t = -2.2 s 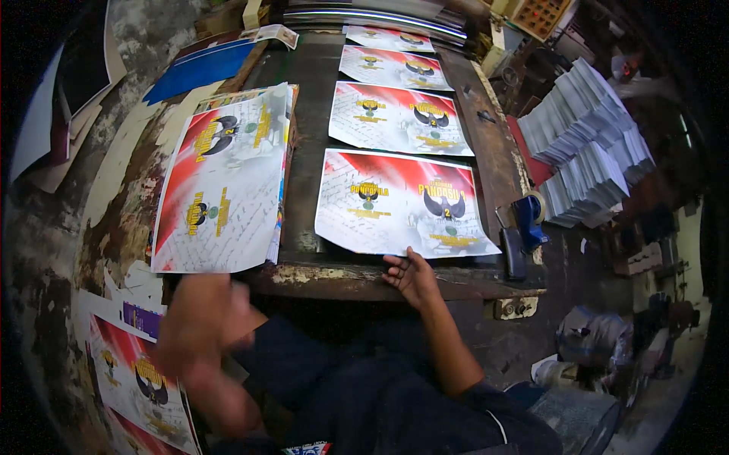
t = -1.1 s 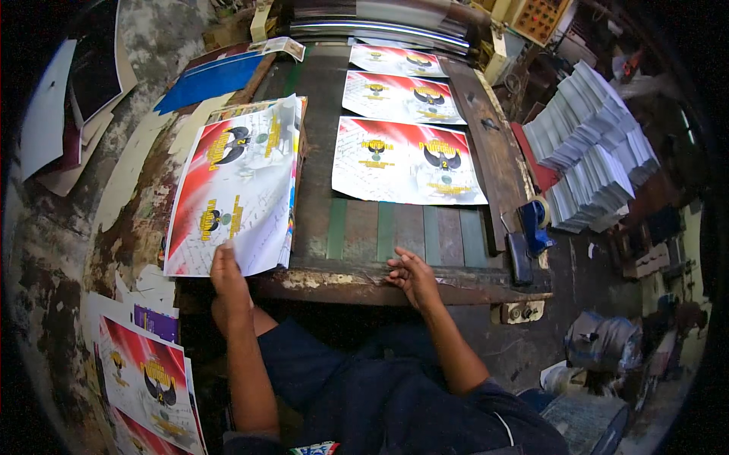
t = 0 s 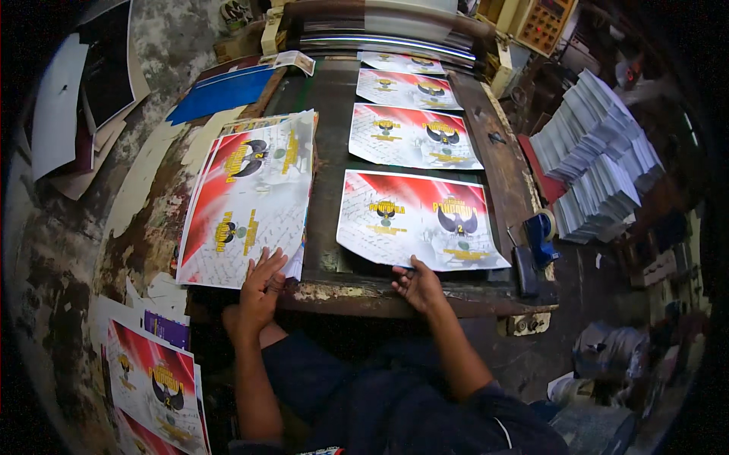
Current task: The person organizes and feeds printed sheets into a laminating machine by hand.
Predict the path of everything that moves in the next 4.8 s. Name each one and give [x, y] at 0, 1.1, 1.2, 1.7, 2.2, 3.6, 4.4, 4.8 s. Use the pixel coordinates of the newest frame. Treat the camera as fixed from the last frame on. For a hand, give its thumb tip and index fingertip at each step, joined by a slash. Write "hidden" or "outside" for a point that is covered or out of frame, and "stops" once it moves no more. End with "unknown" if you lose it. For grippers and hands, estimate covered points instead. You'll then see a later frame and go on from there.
red and white printed sheet: [416, 218] [421, 82] stops
red and white printed sheet: [251, 202] [301, 204] [362, 209] [415, 235] [421, 203] [432, 119] stops
red and white printed sheet: hidden [232, 189] [232, 189] [232, 189] [263, 194] [433, 173] stops
left hand: [286, 276]/[286, 257] [305, 275]/[312, 281] [327, 292]/[328, 297] [303, 292]/[285, 257] [267, 270]/[273, 267] [372, 266]/[373, 249] [367, 261]/[364, 243] [418, 308]/[426, 267]
right hand: [415, 257]/[404, 261] [409, 258]/[394, 253] [407, 259]/[394, 258] [414, 275]/[404, 280] [421, 249]/[408, 250] [421, 283]/[407, 286] [423, 296]/[410, 286] [422, 299]/[411, 302]

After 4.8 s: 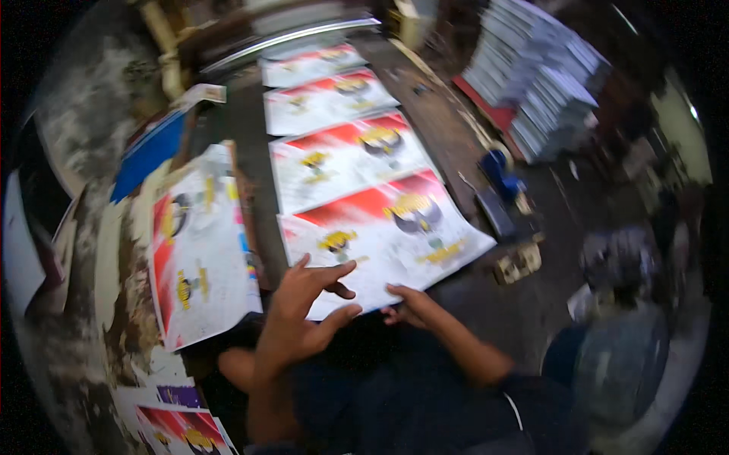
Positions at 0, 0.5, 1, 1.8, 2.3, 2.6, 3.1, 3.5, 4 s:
red and white printed sheet: [382, 237] [377, 255] [376, 246] [358, 215] stops
red and white printed sheet: [200, 250] [200, 250] [200, 250] [323, 342] [399, 357] [408, 367] [412, 411] stops
red and white printed sheet: hidden hidden hidden [209, 381] [209, 381] [209, 381] [220, 385] [224, 413] [324, 432]
left hand: [360, 314]/[352, 270] [482, 454]/[498, 449] [297, 380]/[248, 339] [324, 437]/[309, 417] [298, 429]/[257, 393] [261, 438]/[261, 408] [247, 434]/[250, 406] [268, 450]/[266, 434] outside
right hand: [388, 284]/[381, 290] [386, 295]/[378, 302] [389, 287]/[380, 291] [389, 356]/[377, 357] [401, 382]/[392, 382] [405, 376]/[394, 379] [521, 380]/[525, 378] [505, 404]/[514, 396] outside/[364, 442]

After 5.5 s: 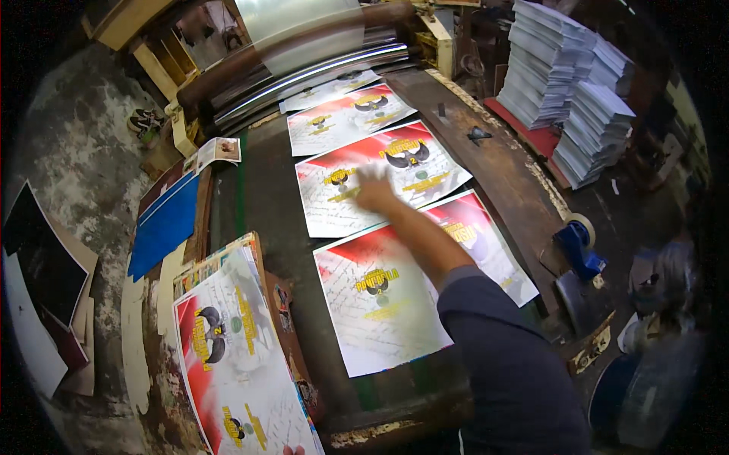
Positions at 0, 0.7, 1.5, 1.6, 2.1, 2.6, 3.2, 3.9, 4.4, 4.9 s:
red and white printed sheet: [376, 176] [304, 287] [304, 287] [304, 287] [304, 287] [304, 287] [304, 287] [304, 287] hidden hidden
red and white printed sheet: [412, 279] [396, 239] outside stops
red and white printed sheet: [237, 364] [234, 378] [437, 336] [434, 326] [408, 270] [349, 99] stops
red and white printed sheet: hidden hidden [231, 397] [231, 397] [229, 399] [407, 373] [442, 318] [369, 162] stops
red and white printed sheet: hidden hidden hidden hidden hidden [227, 420] [237, 423] [453, 386] [468, 389] [459, 369]
left hand: outside/[286, 450] outside/[296, 443] outside/[292, 421] outside/[298, 425] [292, 445]/[293, 430] outside/[369, 446] [302, 449]/[299, 432] outside/[303, 429] [324, 450]/[311, 439] [321, 450]/[307, 437]
right hand: [343, 193]/[352, 172] [397, 264]/[398, 239] [436, 374]/[426, 379] [436, 364]/[427, 370] [436, 310]/[422, 315] [448, 387]/[439, 388] [469, 363]/[456, 368] [472, 399]/[466, 401] [480, 411]/[469, 416] [477, 393]/[461, 402]

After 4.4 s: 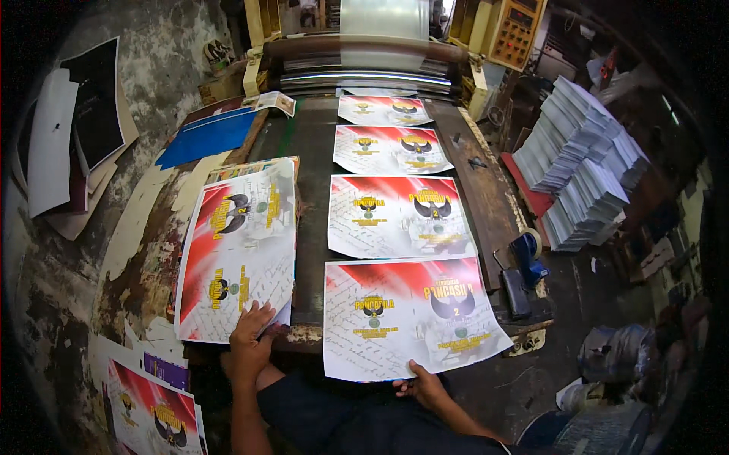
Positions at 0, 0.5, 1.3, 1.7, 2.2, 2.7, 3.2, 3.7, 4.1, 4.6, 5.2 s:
red and white printed sheet: [410, 316] [409, 294] [406, 248] [438, 207] [403, 204] [413, 178] [445, 149] stops
red and white printed sheet: [237, 253] [236, 254] [240, 251] [359, 259] [417, 295] [435, 248] [429, 233] [423, 218] [469, 205] stops
red and white printed sheet: hidden hidden hidden [232, 247] [232, 247] [232, 247] [232, 247] [245, 250] [298, 247] [423, 294] [436, 259]
red and white printed sheet: hidden hidden hidden hidden hidden hidden hidden hidden [221, 244] [221, 244] [269, 271]
left hand: [277, 327]/[273, 311] [274, 326]/[269, 309] [255, 320]/[257, 316] [318, 344]/[317, 333] [353, 215]/[334, 223] [351, 195]/[331, 188] [274, 323]/[257, 289] [262, 324]/[257, 315] [288, 338]/[289, 336] [312, 348]/[288, 311] [260, 327]/[267, 322]
right hand: [412, 362]/[400, 368] [414, 343]/[398, 348] [374, 276]/[382, 256] [392, 295]/[383, 302] [402, 356]/[389, 361] [406, 324]/[390, 329] [415, 280]/[398, 288] [416, 254]/[397, 258] [397, 268]/[381, 274] [393, 333]/[384, 335] [404, 284]/[393, 289]

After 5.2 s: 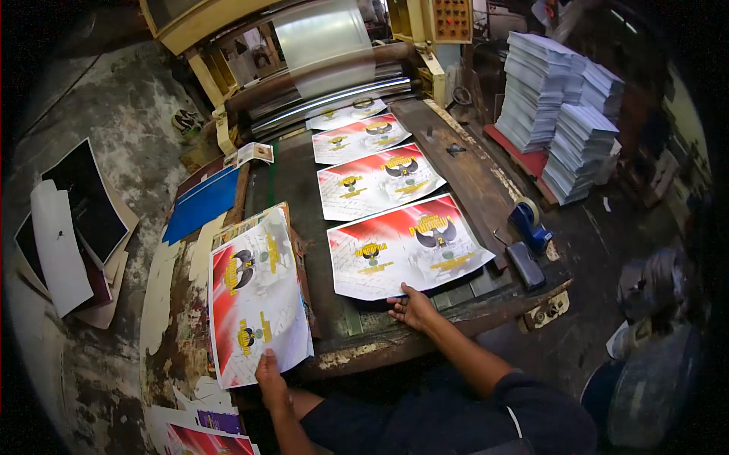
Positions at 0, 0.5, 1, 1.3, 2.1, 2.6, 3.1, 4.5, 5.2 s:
red and white printed sheet: [407, 247] [400, 219] stops
red and white printed sheet: [260, 298] [358, 284] [427, 304] [425, 287] [402, 236] stops
red and white printed sheet: hidden [267, 308] [267, 308] [274, 305] [406, 315] [438, 322] [437, 303] [413, 264] [413, 264]
red and white printed sheet: hidden hidden hidden hidden [283, 317] [283, 317] [283, 317] [437, 332] [436, 329]
red and white printed sheet: hidden hidden hidden hidden hidden hidden hidden [305, 328] [308, 353]
left hand: [268, 352]/[276, 346] [348, 371]/[348, 366] [333, 365]/[309, 339] [314, 359]/[309, 345] [377, 386]/[368, 374] [339, 367]/[318, 344] [329, 364]/[324, 353] [339, 362]/[322, 353] [350, 390]/[336, 373]
right hand: [404, 284]/[396, 292] [404, 311]/[395, 319] [427, 346]/[420, 350] [431, 325]/[423, 332] [433, 332]/[427, 336] [448, 357]/[440, 366] [453, 338]/[440, 348] [458, 363]/[451, 369] [461, 357]/[449, 358]

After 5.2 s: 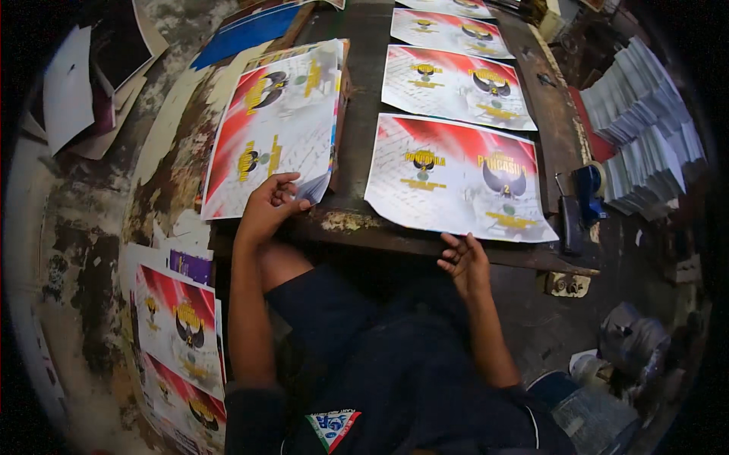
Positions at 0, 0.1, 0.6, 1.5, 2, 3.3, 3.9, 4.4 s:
red and white printed sheet: [456, 86] [456, 86] [456, 86] [467, 13] outside stops
red and white printed sheet: [456, 176] [459, 174] [484, 141] [457, 90] [480, 58] [486, 3] stops
red and white printed sheet: [271, 127] [265, 134] [285, 121] [282, 100] [284, 102] [488, 161] [489, 121] [476, 98]
left hand: [306, 205]/[297, 175] [295, 215]/[287, 188] [289, 189]/[287, 174] [303, 194]/[293, 193] [273, 176]/[281, 180] [407, 193]/[411, 180] [452, 158]/[462, 139] [451, 107]/[452, 110]
right hand: [473, 234]/[456, 231] [469, 240]/[458, 229] [409, 163]/[416, 131] [436, 39]/[444, 29] [481, 93]/[481, 92] [485, 214]/[471, 211] [468, 151]/[458, 152] [458, 131]/[451, 138]

